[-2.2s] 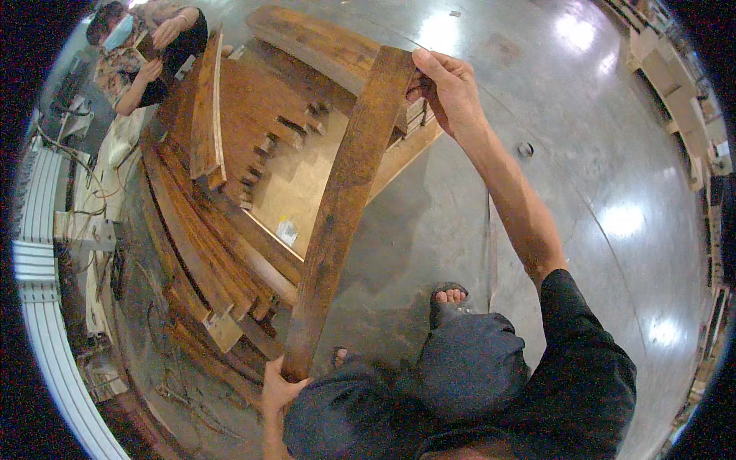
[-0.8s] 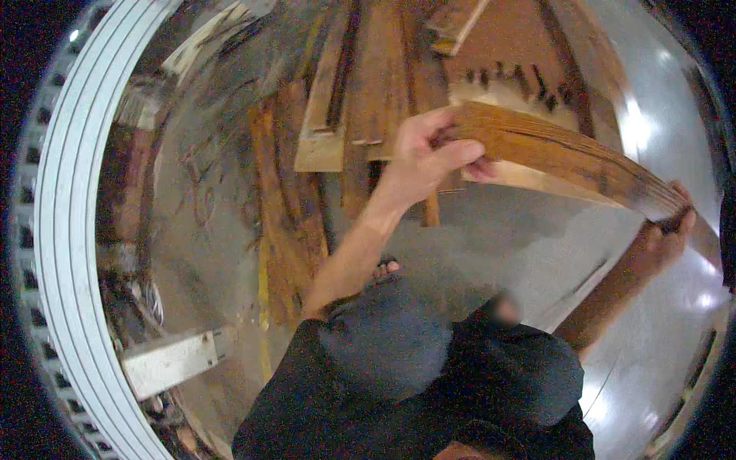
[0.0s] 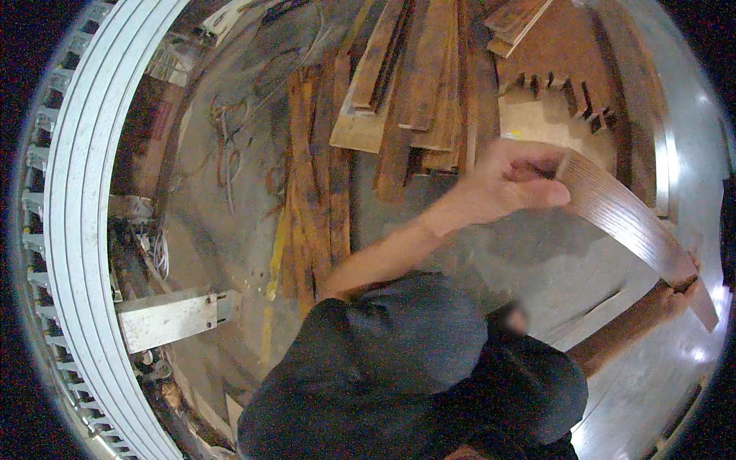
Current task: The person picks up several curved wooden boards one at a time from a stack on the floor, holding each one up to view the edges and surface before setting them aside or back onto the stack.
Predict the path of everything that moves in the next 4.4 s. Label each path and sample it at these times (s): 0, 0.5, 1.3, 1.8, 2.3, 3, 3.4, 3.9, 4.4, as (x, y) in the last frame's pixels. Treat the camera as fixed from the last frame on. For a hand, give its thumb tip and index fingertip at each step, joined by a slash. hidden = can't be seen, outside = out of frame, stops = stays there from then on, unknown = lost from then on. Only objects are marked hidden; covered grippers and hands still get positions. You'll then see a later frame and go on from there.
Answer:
brown wooden board: (644, 236) (669, 219) (635, 215) (635, 225) (470, 107) (319, 155) (311, 155) hidden hidden
brown wooden board: (720, 174) (720, 174) (720, 174) (720, 174) hidden hidden (669, 127) (670, 136) (638, 156)
left hand: (569, 201)/(576, 159) (505, 203)/(544, 165) (418, 223)/(448, 184) (420, 229)/(450, 193) (383, 226)/(362, 182) (341, 208)/(321, 196) (318, 198)/(300, 182) (460, 138)/(458, 106) (642, 192)/(638, 189)
right hand: (694, 282)/(692, 258) (695, 243)/(702, 226) (713, 242)/(723, 236) (711, 251)/(723, 253) unknown

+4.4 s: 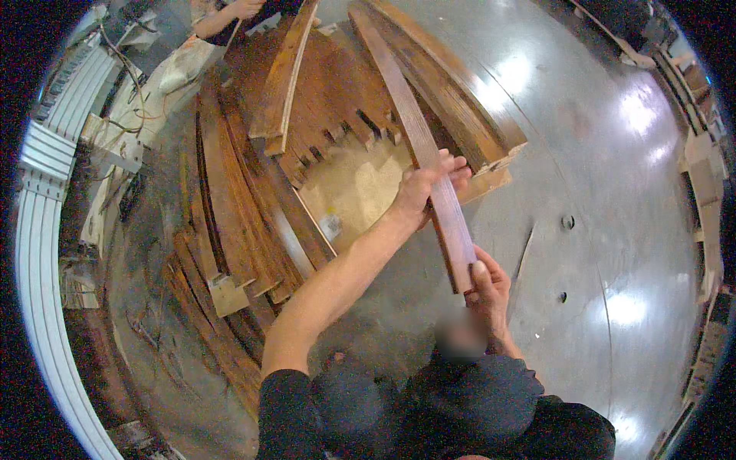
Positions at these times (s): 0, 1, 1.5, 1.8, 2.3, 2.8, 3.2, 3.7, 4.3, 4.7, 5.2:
brown wooden board: (421, 144) (474, 173) (430, 162) (423, 143) (421, 137) (395, 105) (344, 99) (314, 99) (411, 101) (333, 145) (230, 209)
left hand: (458, 161)/(459, 156) (426, 275)/(413, 279) (428, 239)/(422, 236) (420, 220)/(416, 211) (408, 165)/(405, 168) (368, 114)/(371, 110) outside unknown
right hand: (485, 263)/(478, 245) (482, 177)/(494, 146) (448, 220)/(451, 184) (444, 230)/(451, 192) (443, 247)/(449, 209) (434, 261)/(439, 219) (414, 275)/(419, 231) (408, 283)/(412, 239) (449, 249)/(449, 204) (434, 205)/(423, 141) (432, 232)/(417, 225)

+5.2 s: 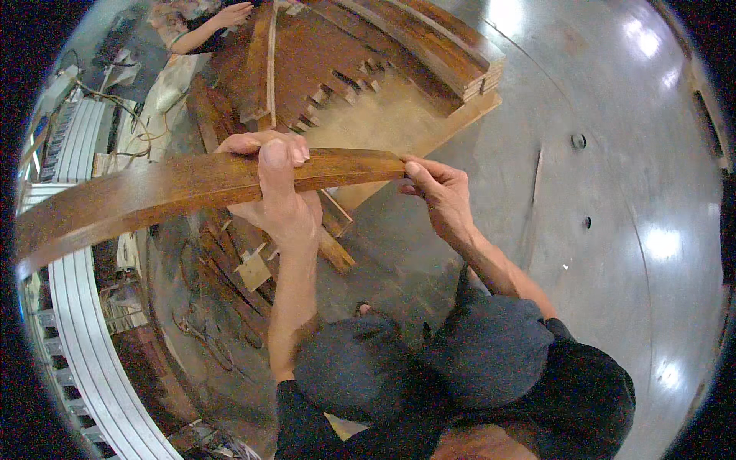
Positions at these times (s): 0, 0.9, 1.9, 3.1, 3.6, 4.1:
brown wooden board: (213, 182) (243, 141) (226, 218) (250, 321) hidden hidden
brown wooden board: hidden hidden hidden (411, 2) (410, 4) (364, 38)
left hand: (275, 139)/(249, 139) (330, 118)/(299, 137) (168, 142)/(160, 157) (267, 344)/(251, 342) (252, 255)/(234, 243) (390, 132)/(381, 138)
right hand: (412, 165)/(401, 162) (401, 177)/(400, 174) (289, 221)/(288, 209) (466, 45)/(477, 29) (471, 40)/(472, 41) (431, 165)/(434, 125)

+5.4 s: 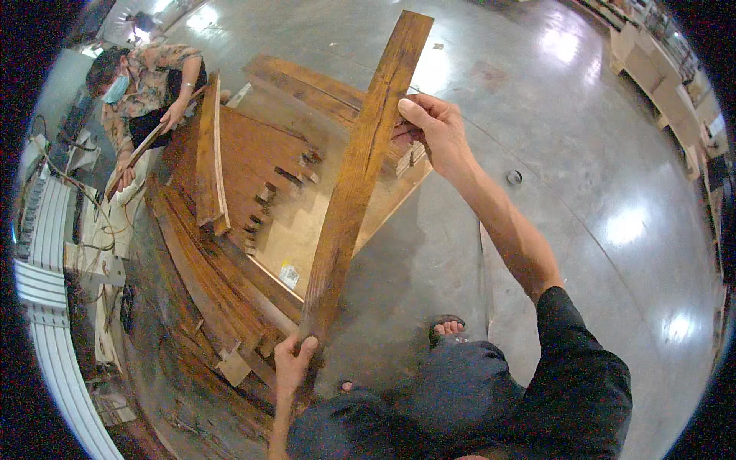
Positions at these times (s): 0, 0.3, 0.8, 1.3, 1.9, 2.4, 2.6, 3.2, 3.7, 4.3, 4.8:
brown wooden board: (354, 184) (368, 202) (371, 199) (276, 171) (309, 204) (365, 183) (373, 183) (364, 204) (367, 215) (393, 217) (377, 184)
left hand: (314, 338)/(314, 338) (319, 355)/(316, 354) (314, 361)/(311, 362) (262, 130)/(269, 146) (297, 148)/(313, 178) (359, 222)/(353, 240) (356, 234)/(362, 253) (333, 283)/(331, 280) (322, 324)/(314, 330) (366, 281)/(363, 285) (353, 254)/(347, 240)
right hand: (398, 102)/(393, 105) (441, 51)/(443, 33) (445, 53)/(453, 40) (337, 323)/(321, 273) (360, 307)/(344, 298) (367, 154)/(360, 143) (377, 177)/(368, 171) (393, 173)/(383, 178) (421, 123)/(410, 125) (409, 159)/(386, 165) (384, 197)/(370, 191)

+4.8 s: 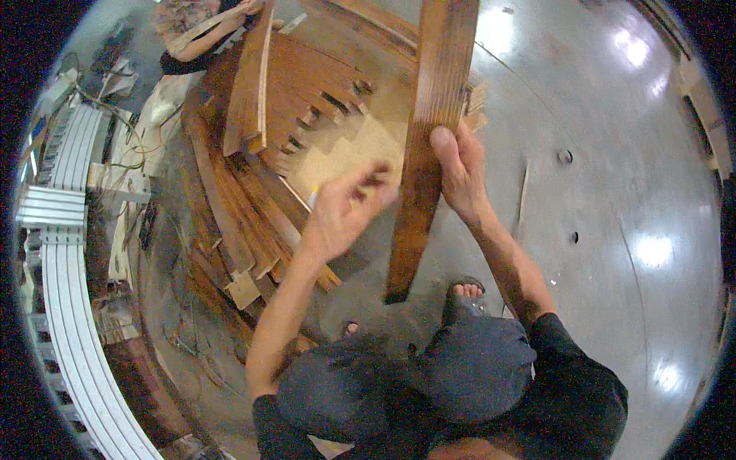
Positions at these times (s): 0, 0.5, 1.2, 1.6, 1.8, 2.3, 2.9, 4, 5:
brown wooden board: (434, 115) (376, 119) (406, 145) (406, 142) (411, 140) (423, 153) (400, 153) (245, 338) hidden
left hand: (393, 182)/(389, 168) (359, 120)/(362, 117) (390, 183)/(400, 169) (388, 174)/(396, 163) (396, 182)/(400, 167) (401, 187)/(407, 171) (389, 247)/(405, 204) (280, 361)/(265, 365) (343, 182)/(327, 161)
right hand: (439, 129)/(423, 122) (404, 156)/(386, 146) (415, 58)/(396, 73) (422, 50)/(401, 70) (425, 53)/(406, 70) (428, 59)/(410, 78) (398, 44)/(388, 24) (471, 76)/(474, 67) (458, 160)/(466, 138)

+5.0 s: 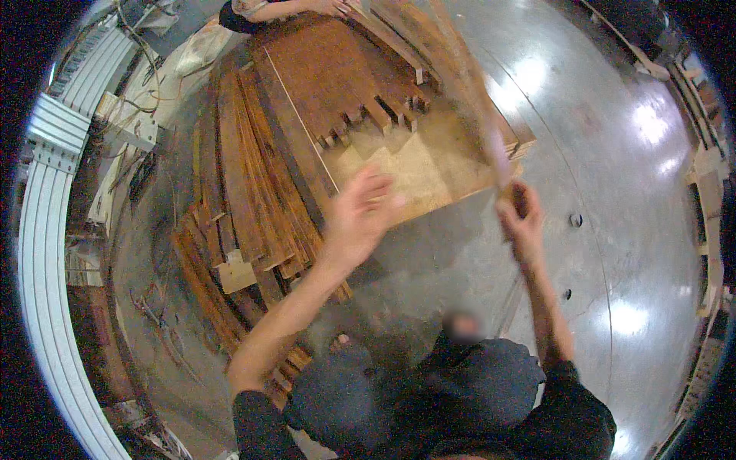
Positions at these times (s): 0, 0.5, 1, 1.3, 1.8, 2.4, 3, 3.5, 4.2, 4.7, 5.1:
brown wooden board: (474, 80) (447, 165) (434, 185) (435, 193) (438, 202) (434, 205) (322, 110) (271, 123) (250, 184) (230, 197) (282, 175)
left hand: (393, 198)/(376, 171) (387, 271)/(381, 261) (345, 327)/(339, 311) (337, 324)/(323, 304) (320, 335)/(305, 314) (314, 339)/(301, 319) (395, 151)/(361, 121) (293, 124)/(293, 136) (240, 159)/(258, 178) (250, 187)/(239, 187) (298, 191)/(294, 191)
right hand: (495, 204)/(505, 184) (482, 135)/(476, 124) (467, 172)/(456, 164) (501, 141)/(493, 138) (547, 123)/(550, 107) (551, 127)/(556, 115) (379, 287)/(375, 232) (406, 314)/(390, 291) (386, 299)/(373, 275) (356, 296)/(343, 267) (350, 295)/(339, 238)

